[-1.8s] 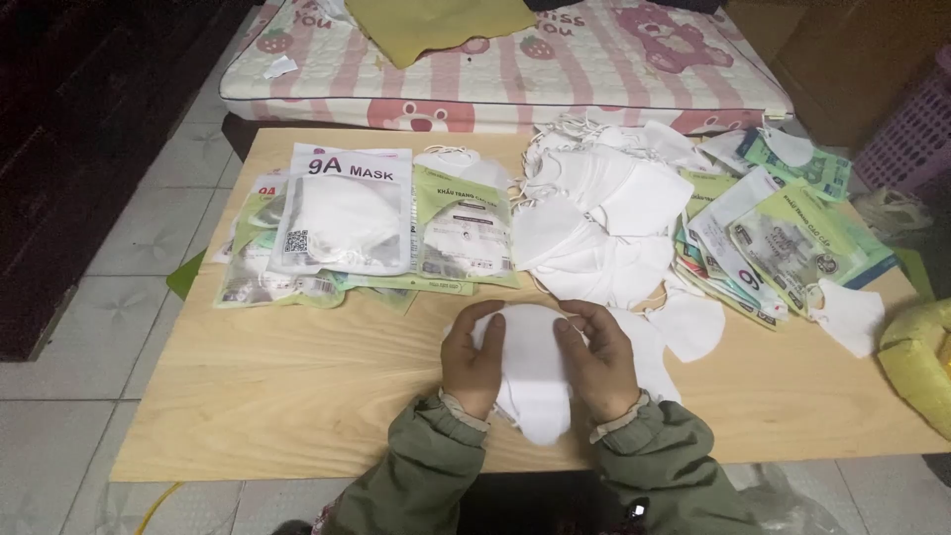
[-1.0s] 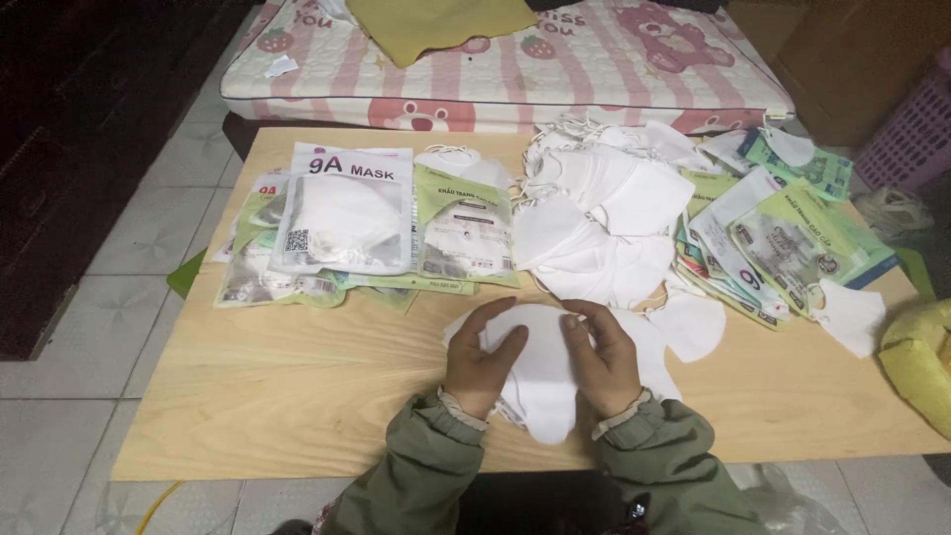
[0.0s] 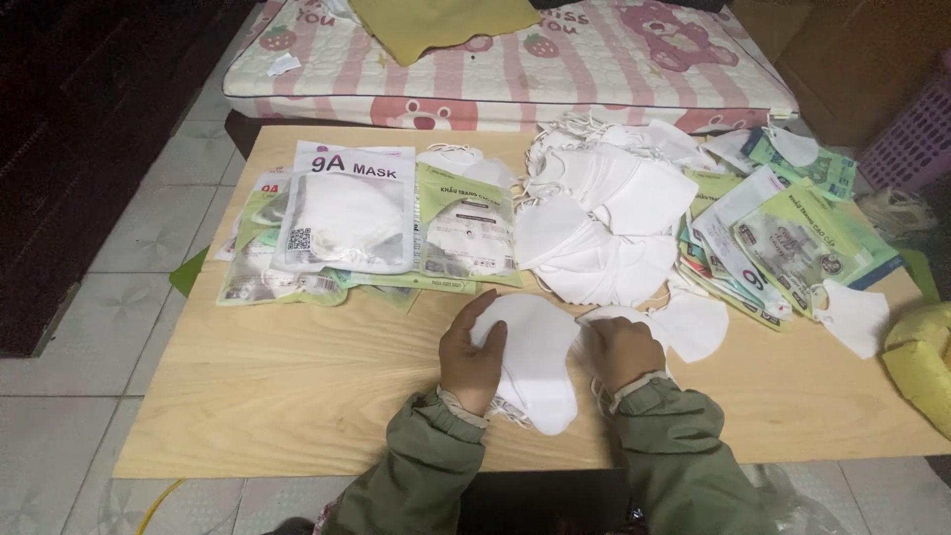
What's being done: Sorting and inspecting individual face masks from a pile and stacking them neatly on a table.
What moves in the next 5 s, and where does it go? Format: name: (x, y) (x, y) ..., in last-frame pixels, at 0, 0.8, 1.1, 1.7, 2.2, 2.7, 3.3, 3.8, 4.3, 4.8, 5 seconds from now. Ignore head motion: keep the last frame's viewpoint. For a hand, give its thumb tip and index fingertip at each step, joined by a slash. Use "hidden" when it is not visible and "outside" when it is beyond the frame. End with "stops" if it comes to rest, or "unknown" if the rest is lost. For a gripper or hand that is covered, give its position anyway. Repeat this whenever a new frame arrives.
white folded face mask: (612, 339) (544, 347) (543, 342) (536, 356) (543, 352) hidden hidden hidden hidden hidden hidden
left hand: (502, 325)/(494, 292) (522, 330)/(519, 313) (502, 329)/(511, 312) (507, 318)/(501, 297) (525, 331)/(525, 300) (503, 330)/(512, 310) stops
right hand: (590, 334)/(591, 325) (537, 353)/(530, 328) (522, 360)/(522, 343) (553, 327)/(557, 298) (572, 323)/(570, 303) (582, 340)/(590, 324) (610, 340)/(604, 324) (605, 347)/(600, 331) (601, 346)/(600, 328) (593, 342)/(596, 334) (593, 340)/(595, 332)

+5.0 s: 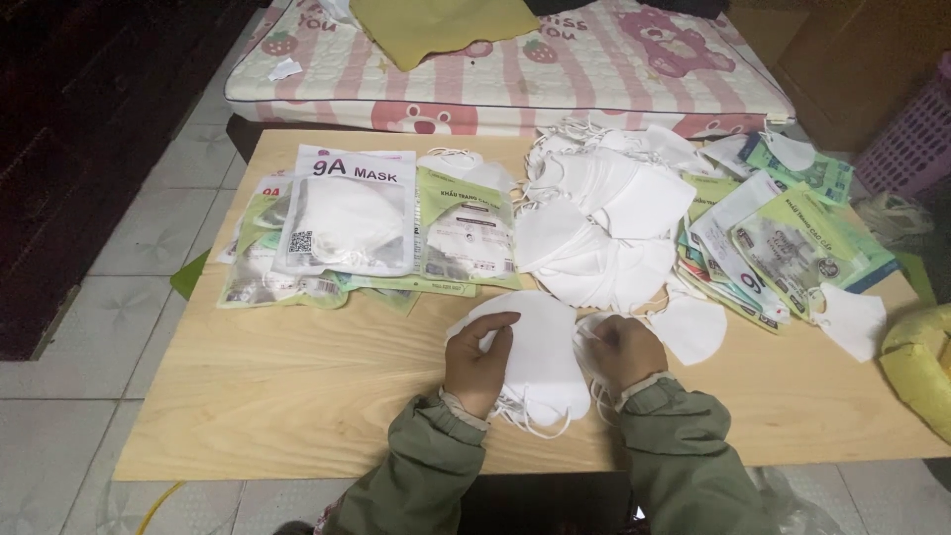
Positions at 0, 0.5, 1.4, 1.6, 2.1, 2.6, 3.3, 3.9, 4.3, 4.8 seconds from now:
white folded face mask: hidden (602, 342) (598, 340) (599, 340) (595, 337) (587, 337) (539, 345) hidden hidden hidden
left hand: (506, 328)/(518, 314) (507, 328)/(518, 315) (506, 329)/(518, 315) (507, 330)/(518, 316) (506, 329)/(519, 315) (508, 328)/(519, 316) (535, 338)/(540, 330) (508, 330)/(518, 330) (506, 329)/(508, 327) (486, 355)/(486, 336)
right hand: (594, 344)/(595, 336) (600, 351)/(599, 333) (592, 333)/(598, 329) (588, 333)/(595, 328) (587, 334)/(592, 328) (598, 322)/(601, 319) (555, 337)/(555, 307) (608, 323)/(605, 308) (564, 352)/(581, 324) (579, 358)/(591, 336)

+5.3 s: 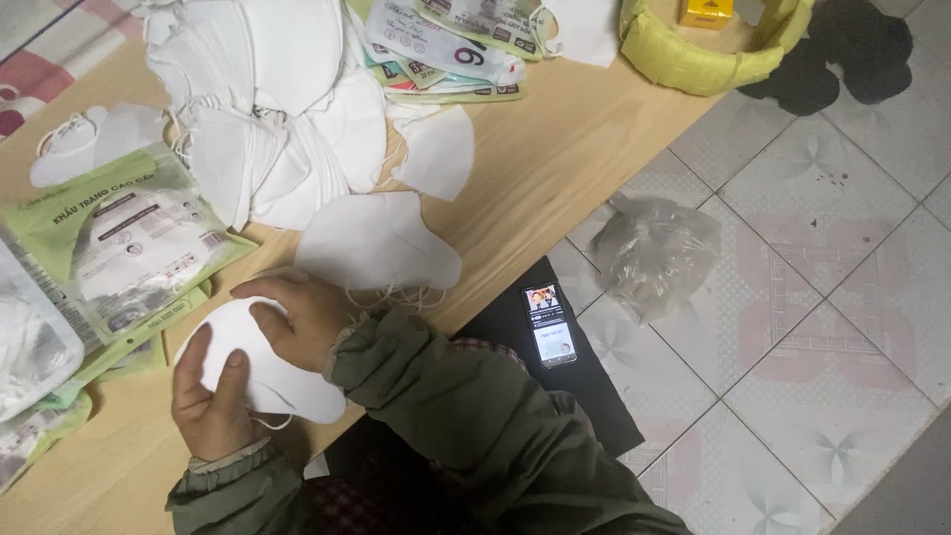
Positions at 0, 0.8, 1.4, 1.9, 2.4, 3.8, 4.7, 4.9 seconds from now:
stack of white face masks: (264, 361) (278, 349) (284, 348) (266, 337) (285, 335) (302, 318) (275, 331) (282, 328)
white folded face mask: (371, 241) (371, 239) (279, 249) (257, 329) hidden hidden hidden hidden
white folded face mask: hidden hidden hidden hidden hidden (360, 246) (370, 203) (356, 216)
left hand: (238, 365)/(204, 331) (232, 357)/(226, 333) (207, 344)/(226, 334) (224, 347)/(219, 333) (247, 341)/(212, 315) (222, 320)/(233, 309) (222, 334)/(219, 316) (219, 326)/(220, 310)
right hand: (262, 314)/(239, 294) (369, 240)/(374, 184) (302, 248)/(319, 213) (293, 278)/(293, 250) (400, 233)/(414, 175) (330, 230)/(353, 202) (398, 176)/(397, 143) (391, 168)/(392, 145)

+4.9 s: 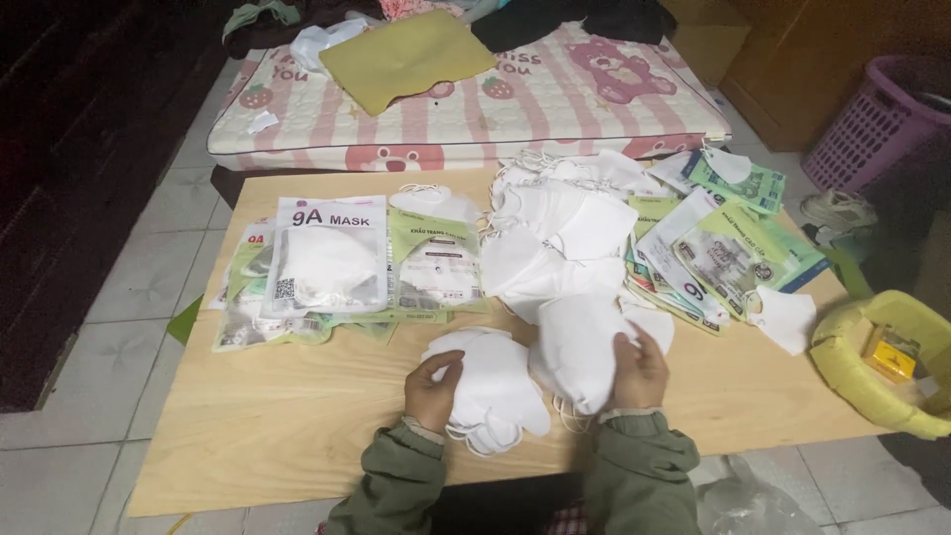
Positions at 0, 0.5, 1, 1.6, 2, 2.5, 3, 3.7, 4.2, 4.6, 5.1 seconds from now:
white folded face mask: (580, 348) (511, 371) (511, 368) hidden hidden hidden hidden hidden hidden hidden hidden
white folded face mask: hidden hidden hidden (568, 360) (578, 355) (529, 364) (500, 367) hidden hidden hidden hidden
left hand: (457, 359)/(458, 349) (452, 356)/(460, 356) (451, 351)/(459, 355) (462, 360)/(455, 353) (461, 362)/(451, 342) (455, 358)/(454, 333) (462, 360)/(466, 345) (446, 353)/(430, 332) (465, 358)/(462, 349) (456, 352)/(452, 347) (446, 358)/(446, 347)
right hand: (626, 334)/(633, 322) (557, 347)/(555, 339) (561, 345)/(556, 344) (578, 363)/(607, 333) (595, 347)/(615, 336) (559, 357)/(569, 320) (531, 356)/(535, 345) (570, 343)/(569, 336) (533, 356)/(528, 349) (607, 343)/(613, 342) (589, 355)/(612, 334)

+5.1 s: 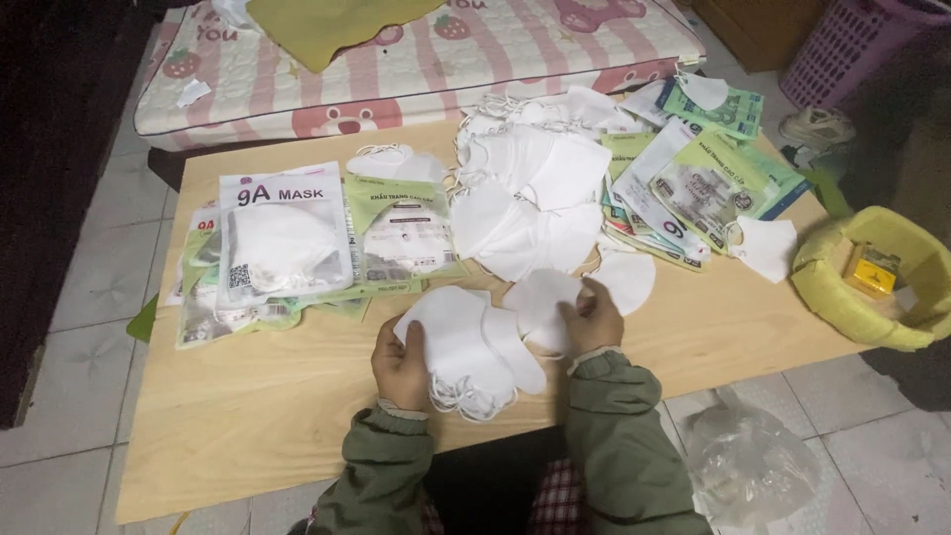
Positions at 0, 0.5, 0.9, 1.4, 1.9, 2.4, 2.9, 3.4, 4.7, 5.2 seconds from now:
stack of white face masks: (467, 351) (478, 350) (444, 337) (386, 319) (429, 336) (458, 348) (461, 350) (464, 345) (475, 344) (475, 355)
thick bundle of white face masks: hidden hidden hidden (437, 363) (575, 294) (588, 294) (583, 300) stops
white folded face mask: (544, 306) (484, 320) (424, 316) hidden hidden hidden hidden hidden hidden hidden
white folded face mask: hidden hidden hidden hidden hidden (597, 286) (506, 321) (464, 339) hidden hidden
left hand: (412, 325)/(412, 314) (433, 324)/(421, 301) (384, 318)/(359, 297) (355, 313)/(348, 293) (388, 323)/(369, 309) (422, 331)/(429, 314) (430, 323)/(430, 313) (430, 331)/(421, 306) (430, 324)/(439, 321) (434, 329)/(442, 326)
right hand: (563, 305)/(586, 281) (520, 313)/(540, 279) (503, 314)/(524, 293) (428, 372)/(469, 294) (567, 300)/(625, 252) (582, 302)/(611, 285) (521, 326)/(534, 318) (565, 297)/(585, 277) (513, 330)/(516, 316) (509, 328)/(518, 310)

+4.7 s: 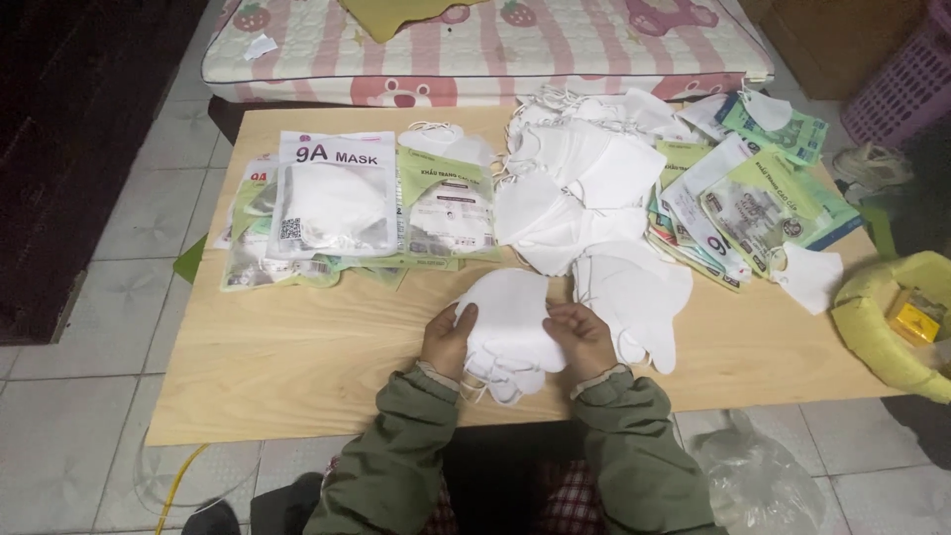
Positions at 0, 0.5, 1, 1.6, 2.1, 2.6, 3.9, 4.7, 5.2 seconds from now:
stack of white face masks: (510, 330) (509, 340) (498, 340) (495, 341) (485, 326) (483, 341) (496, 342) stops
white folded face mask: hidden hidden hidden (498, 344) (495, 353) (540, 320) (508, 337) hidden hidden
left hand: (469, 304)/(476, 302) (473, 308)/(479, 307) (448, 294)/(463, 295) (450, 302)/(456, 300) (437, 299)/(457, 303) (447, 296)/(453, 292) (475, 302)/(481, 301) (467, 311)/(465, 299) (473, 302)/(473, 298)
right hand: (549, 321)/(554, 308) (547, 319)/(558, 302) (543, 319)/(548, 308) (529, 321)/(541, 309) (518, 338)/(532, 312) (577, 313)/(574, 305) (537, 329)/(542, 313) (610, 323)/(614, 307) (521, 348)/(525, 340)

